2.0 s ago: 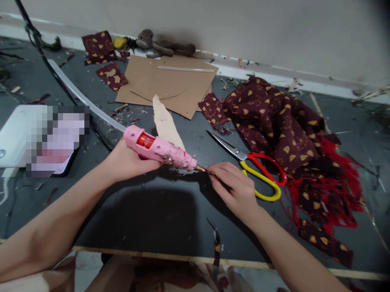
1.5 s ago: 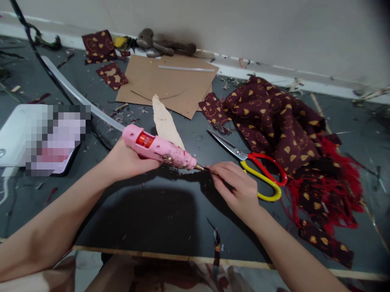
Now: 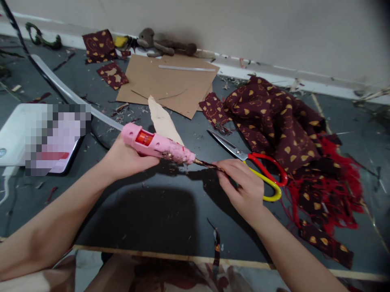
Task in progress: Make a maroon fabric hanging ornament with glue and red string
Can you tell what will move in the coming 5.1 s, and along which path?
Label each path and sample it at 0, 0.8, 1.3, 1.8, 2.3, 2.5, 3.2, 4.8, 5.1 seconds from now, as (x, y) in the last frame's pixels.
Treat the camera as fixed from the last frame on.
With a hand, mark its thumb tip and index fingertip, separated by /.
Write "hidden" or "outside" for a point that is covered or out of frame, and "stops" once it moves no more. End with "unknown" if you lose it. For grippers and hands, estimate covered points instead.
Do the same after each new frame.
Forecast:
pink hot glue gun: (157, 145) (160, 146) (158, 151) (158, 153) (156, 148) (155, 149) (159, 149) (159, 155) (159, 155)
left hand: (157, 154)/(148, 163) (164, 159)/(162, 159) (165, 159)/(169, 155) (163, 160)/(164, 160) (162, 156)/(165, 154) (162, 156)/(164, 155) (166, 153)/(168, 155) (163, 156)/(157, 162) (163, 156)/(159, 161)
right hand: (220, 173)/(211, 169) (222, 172)/(212, 167) (222, 173)/(211, 166) (219, 175)/(208, 168) (223, 173)/(213, 166) (223, 172)/(213, 166) (225, 169)/(216, 164) (220, 172)/(211, 165) (219, 172)/(209, 165)

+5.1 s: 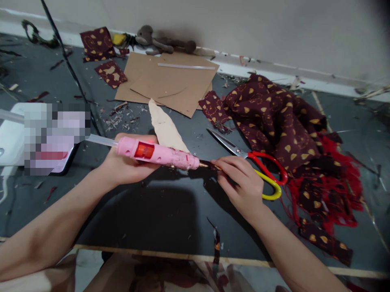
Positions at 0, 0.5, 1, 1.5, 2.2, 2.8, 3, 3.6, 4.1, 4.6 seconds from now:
pink hot glue gun: (158, 154) (157, 149) (153, 131) (156, 85) (158, 81) (189, 85) (193, 80) (208, 71) (195, 76) (195, 76)
small folded maroon fabric piece: (210, 165) (215, 161) (244, 154) (223, 164) (205, 133) (227, 189) (233, 197) (222, 187) (187, 165) (192, 171)
beige paper napkin: (166, 131) (164, 128) (163, 120) (187, 105) (192, 107) (195, 171) (195, 171) (195, 171) (198, 158) (200, 152)
left hand: (162, 155)/(158, 160) (165, 151)/(160, 155) (162, 142)/(157, 134) (166, 98)/(162, 97) (163, 89)/(163, 96) (190, 87)/(190, 91) (194, 79)/(193, 86) (208, 68)/(206, 82) (184, 163)/(191, 163) (183, 169)/(192, 169)
right hand: (219, 171)/(209, 164) (225, 168)/(215, 161) (244, 154)/(247, 146) (226, 160)/(223, 157) (209, 132)/(203, 128) (229, 185)/(226, 189) (235, 192)/(231, 196) (226, 184)/(218, 179) (192, 190)/(189, 166) (203, 171)/(196, 161)

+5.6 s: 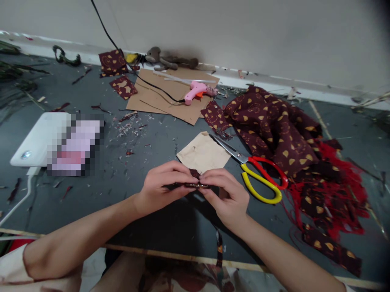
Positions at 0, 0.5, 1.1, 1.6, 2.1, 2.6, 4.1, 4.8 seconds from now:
left hand: (195, 187)/(197, 182) (195, 186)/(197, 181) (195, 190)/(197, 164) (191, 188)/(196, 164) (189, 184)/(193, 163) (187, 183)/(190, 161) (193, 188)/(197, 174) (193, 186)/(197, 182)
right hand: (199, 187)/(199, 184) (199, 187)/(199, 181) (199, 187)/(194, 183) (199, 185)/(196, 182) (201, 186)/(201, 184) (203, 184)/(203, 181) (203, 184)/(203, 181) (199, 190)/(203, 175)

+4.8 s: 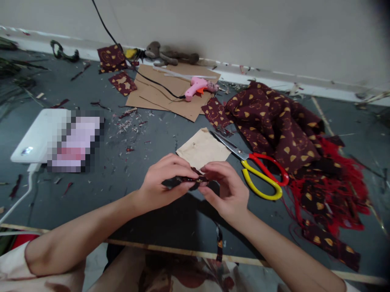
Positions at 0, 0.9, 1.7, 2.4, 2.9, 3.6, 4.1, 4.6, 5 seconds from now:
small folded maroon fabric piece: (191, 179) (190, 175) (189, 177) (181, 170) (185, 177) (188, 177) (188, 177) (189, 176) (193, 182)
beige paper napkin: (204, 151) (204, 151) (204, 151) (203, 149) (185, 139) stops
large maroon patterned cloth: (275, 127) (275, 127) (275, 127) (275, 127) (275, 127) (308, 126) (333, 126) stops
maroon fabric strip with red fringe: hidden hidden hidden hidden hidden hidden hidden (333, 142) (315, 155)
left hand: (194, 182)/(198, 177) (191, 177)/(199, 174) (190, 181)/(197, 163) (185, 169)/(186, 166) (195, 177)/(191, 174) (195, 179)/(197, 176) (190, 176)/(199, 171) (189, 177)/(193, 165) (191, 183)/(196, 179)
right hand: (199, 186)/(203, 171) (196, 178)/(192, 172) (197, 178)/(188, 173) (191, 177)/(190, 158) (211, 127)/(206, 131) unknown

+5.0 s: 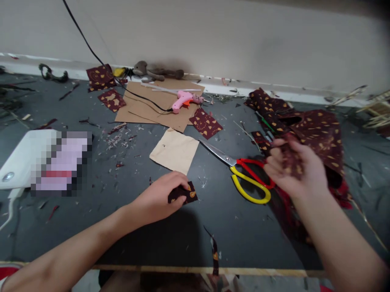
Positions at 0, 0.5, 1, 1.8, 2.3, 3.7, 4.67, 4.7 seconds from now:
maroon fabric strip with red fringe: (291, 158) (223, 177) (215, 179) (214, 180) (213, 179) (215, 183) (212, 178) (213, 178)
left hand: (181, 194)/(187, 190) (183, 202)/(190, 200) stops
right hand: (285, 141)/(275, 145) (209, 177)/(214, 174) (202, 177)/(203, 176) (201, 178)/(201, 179) (200, 178)/(201, 179) (205, 178)/(208, 178) (197, 175)/(198, 175) (196, 175)/(197, 176)

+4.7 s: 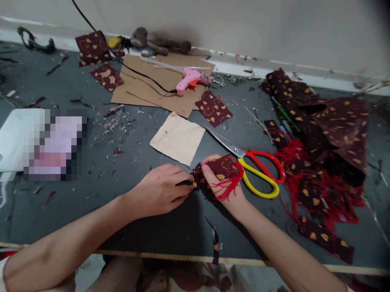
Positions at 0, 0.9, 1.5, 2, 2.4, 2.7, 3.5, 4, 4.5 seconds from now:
maroon fabric strip with red fringe: (219, 170) (224, 180) (219, 181) (220, 173) (215, 171) (226, 165) (216, 175) (226, 170) (218, 175)
right hand: (200, 166)/(201, 167) (205, 175)/(207, 175) (200, 179)/(200, 178) (204, 169)/(204, 169) (199, 170)/(199, 171) (210, 162)/(211, 164) (199, 173)/(199, 174) (209, 166)/(209, 167) (202, 173)/(201, 174)

